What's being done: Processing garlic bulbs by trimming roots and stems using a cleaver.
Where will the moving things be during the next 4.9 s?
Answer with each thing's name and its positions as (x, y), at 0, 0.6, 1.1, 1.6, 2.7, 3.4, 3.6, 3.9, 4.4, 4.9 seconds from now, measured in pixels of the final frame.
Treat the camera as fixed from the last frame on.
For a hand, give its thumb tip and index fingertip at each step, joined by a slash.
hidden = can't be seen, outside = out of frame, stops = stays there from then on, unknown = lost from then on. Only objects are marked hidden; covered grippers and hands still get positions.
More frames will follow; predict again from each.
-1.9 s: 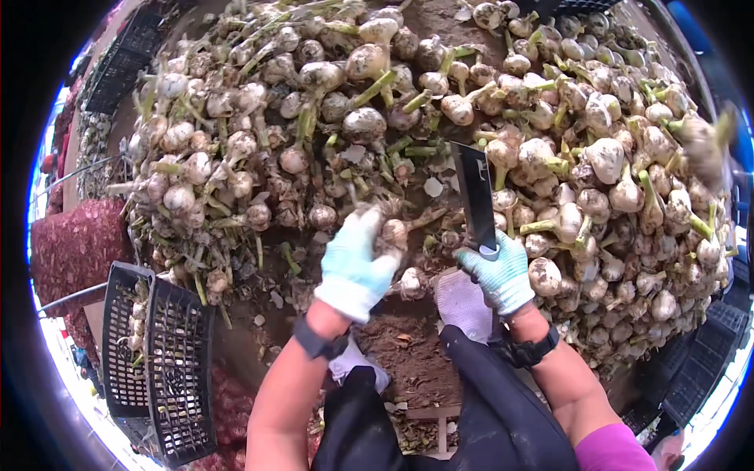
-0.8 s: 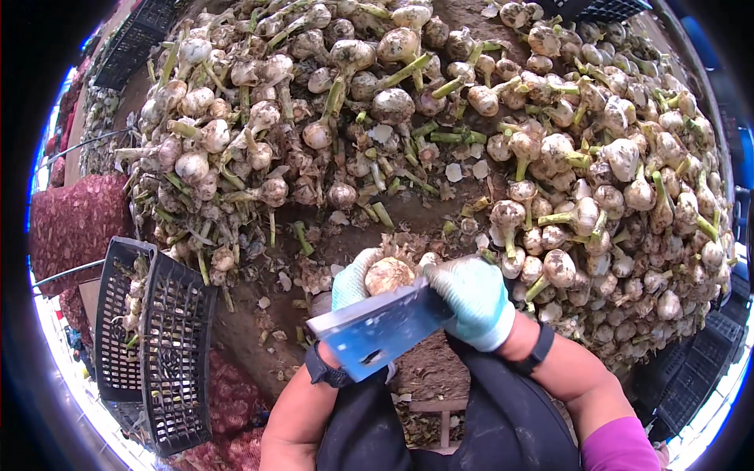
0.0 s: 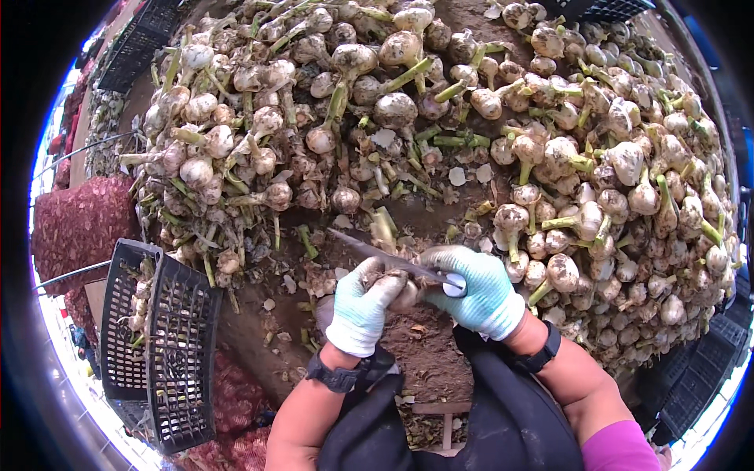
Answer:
steel cleaver: (395, 261) (483, 198) (388, 305) (368, 326) (372, 332) (424, 194) (380, 233) (443, 204) (463, 196) (365, 309)
garlic bulb with pale stem: (398, 288) (697, 234) hidden hidden hidden hidden hidden hidden hidden hidden
garlic bulb with green stem: (429, 271) (426, 272) (406, 265) (388, 273) (385, 276) (395, 271) (378, 297) (348, 269) (654, 171) hidden
dirty garlic bulb: (345, 199) (345, 199) (345, 199) (345, 199) (345, 199) (345, 199) (345, 199) (345, 199) (377, 227) (386, 267)
left hand: (397, 279)/(401, 268) (427, 294)/(418, 247) (397, 255)/(406, 242) (361, 248)/(387, 249) (396, 275)/(384, 251) (385, 283)/(369, 245) (381, 279)/(383, 264) (355, 264)/(352, 239) (371, 238)/(365, 206) (390, 274)/(384, 244)
right hand: (426, 295)/(425, 263) (467, 254)/(478, 246) (453, 298)/(446, 276) (432, 310)/(419, 282) (427, 300)/(416, 276) (401, 283)/(406, 256) (407, 292)/(403, 253) (444, 254)/(454, 246) (450, 250)/(462, 238) (433, 299)/(425, 277)

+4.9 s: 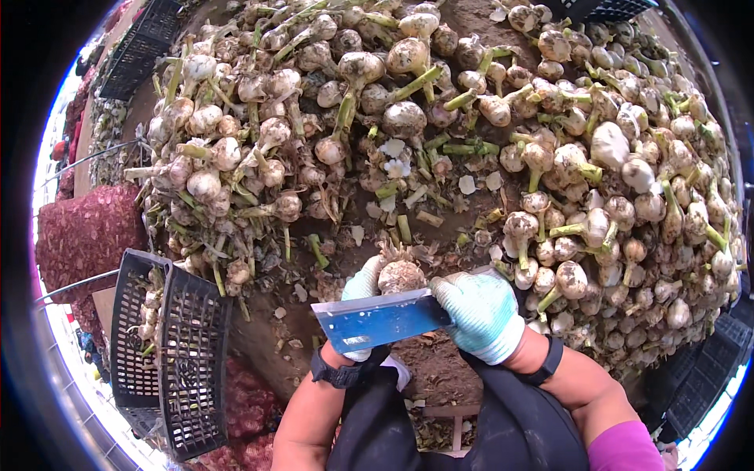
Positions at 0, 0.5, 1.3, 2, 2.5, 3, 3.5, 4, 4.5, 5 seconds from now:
steel cleaver: (379, 320) (481, 222) (451, 264) (452, 204) (385, 307) (433, 238) (380, 340) (379, 335) (425, 227) (396, 269)
dirty garlic bulb: (401, 279) (429, 327) (363, 280) (573, 202) hidden hidden hidden hidden hidden hidden
garlic bulb with green stem: (287, 207) (287, 207) (287, 207) (342, 239) (401, 273) (417, 325) (403, 294) (395, 295) (402, 298) (396, 296)
left hand: (404, 286)/(397, 255) (437, 334)/(427, 297) (379, 283)/(378, 266) (324, 231)/(313, 211) (396, 265)/(398, 251) (433, 327)/(421, 291) (399, 288)/(407, 274) (393, 282)/(398, 273) (425, 320)/(390, 262) (394, 289)/(397, 273)
right hand: (447, 310)/(439, 289) (470, 253)/(472, 243) (459, 272)/(457, 264) (447, 257)/(460, 247) (451, 304)/(445, 287) (459, 269)/(459, 262) (443, 309)/(439, 300) (440, 317)/(432, 305) (423, 299)/(424, 290) (436, 296)/(431, 271)

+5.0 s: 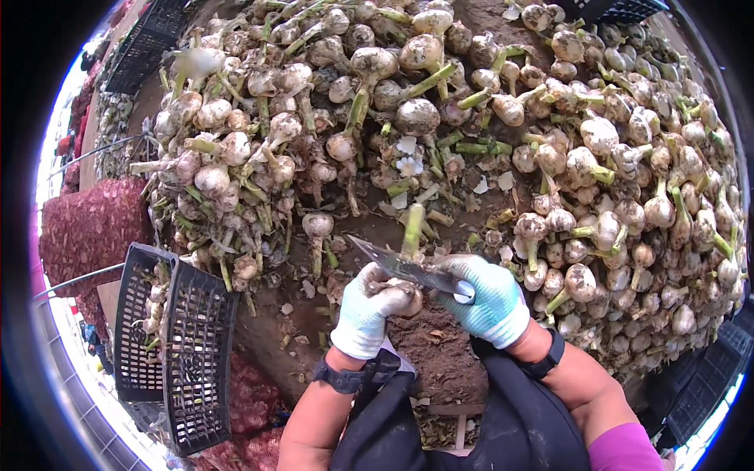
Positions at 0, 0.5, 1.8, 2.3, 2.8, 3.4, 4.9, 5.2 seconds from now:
steel cleaver: (404, 267) (472, 204) (422, 232) (433, 226) (472, 204) (476, 188) (490, 215) (486, 216)
garlic bulb with green stem: (403, 294) (635, 260) hidden hidden hidden hidden hidden hidden
garlic bulb with green stem: (317, 224) (317, 224) (399, 323) (404, 290) (378, 267) hidden hidden hidden
left hand: (401, 287)/(404, 271) (428, 254)/(404, 199) (374, 276)/(402, 276) (376, 280)/(378, 250) (405, 268)/(395, 234) (330, 192)/(307, 172) (357, 225)/(340, 199) (389, 228)/(371, 217)
right hand: (443, 295)/(439, 270) (472, 252)/(477, 243) (457, 268)/(456, 256) (418, 308)/(419, 276) (463, 258)/(471, 249) (466, 246)/(475, 239) (477, 266)/(484, 258) (473, 265)/(479, 257)

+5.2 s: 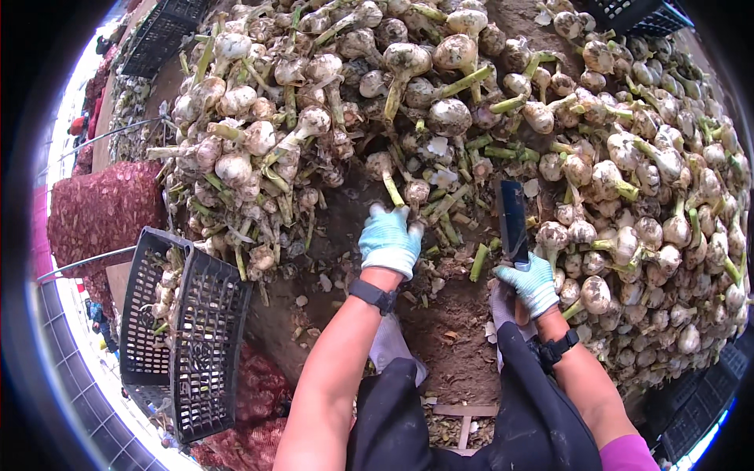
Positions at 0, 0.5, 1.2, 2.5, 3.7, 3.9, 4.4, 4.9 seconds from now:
steel cleaver: (514, 221) (507, 221) (527, 220) (523, 224) (414, 308) (514, 199) (441, 246) (524, 190)
white garlic bulb: hidden hidden hidden (361, 196) (424, 284) (428, 294) (431, 289) (743, 188)
left hand: (418, 227)/(400, 214) (405, 213)/(396, 186) (286, 250)/(266, 220) (368, 212)/(348, 187) (420, 294)/(433, 280) (459, 328)/(443, 275) (438, 288)/(435, 254) (459, 192)/(453, 144)
right hand: (497, 270)/(503, 262) (492, 270)/(501, 265) (511, 267)/(517, 260) (507, 269)/(514, 265) (475, 283)/(468, 267) (486, 262)/(487, 258) (472, 287)/(474, 261) (499, 242)/(510, 231)

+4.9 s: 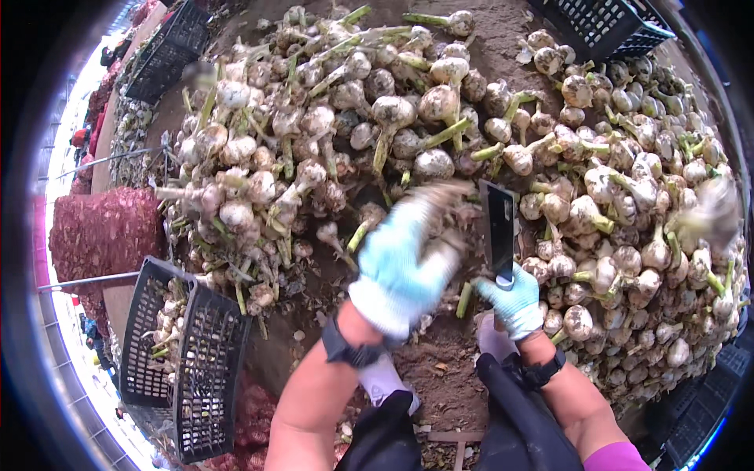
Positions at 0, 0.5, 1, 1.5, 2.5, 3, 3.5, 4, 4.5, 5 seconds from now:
steel cleaver: (498, 232) (409, 291) (400, 352) (452, 264) (479, 228) (383, 342) (444, 268) (449, 273) (421, 305) (482, 252)
garlic bulb with yellow-green stem: (371, 215) (418, 272) (415, 318) (421, 323) hidden hidden hidden hidden hidden hidden
pinkish garlic bulb with dry stem: (328, 232) (328, 232) (328, 232) (328, 232) (337, 233) (398, 309) (415, 362) (408, 318) (417, 326) (531, 237)
left hand: (431, 245)/(424, 200) (423, 290)/(413, 260) (426, 328)/(423, 304) (418, 315)/(408, 285) (349, 245)/(330, 230) (416, 314)/(402, 287) (436, 369)/(424, 341) (403, 323)/(401, 294) (418, 331)/(426, 291) (490, 270)/(493, 216)
right hand: (475, 282)/(486, 271) (458, 303)/(459, 288) (458, 317)/(455, 305) (431, 338)/(435, 309) (462, 282)/(473, 270) (443, 335)/(438, 321) (471, 301)/(471, 292) (429, 345)/(431, 314) (464, 310)/(462, 292) (485, 284)/(494, 277)

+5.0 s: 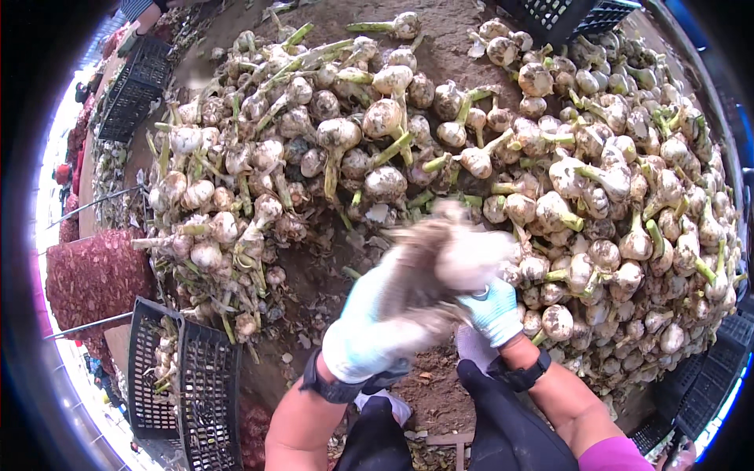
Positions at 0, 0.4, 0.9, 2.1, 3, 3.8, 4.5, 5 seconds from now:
steel cleaver: (442, 265) (480, 223) (416, 281) (390, 324) (364, 352) (443, 243) (371, 381) (416, 277)
large dirty garlic bulb: (385, 184) (373, 176) (389, 318) (391, 375) hidden hidden hidden hidden
garlic bulb with brown roots: hidden hidden (337, 262) (337, 262) (337, 262) (341, 263) (380, 341) (396, 344)
left hand: (432, 297)/(433, 238) (371, 213)/(378, 183) (405, 335)/(391, 299) (393, 372)/(403, 358) (378, 347)/(373, 343) (359, 270)/(327, 262) (396, 343)/(383, 320) (423, 358)/(382, 304)
right hand: (453, 295)/(462, 286) (455, 278)/(468, 268) (426, 329)/(432, 315) (441, 323)/(436, 311) (423, 342)/(412, 327) (438, 300)/(449, 285) (422, 356)/(416, 344) (409, 344)/(412, 333)

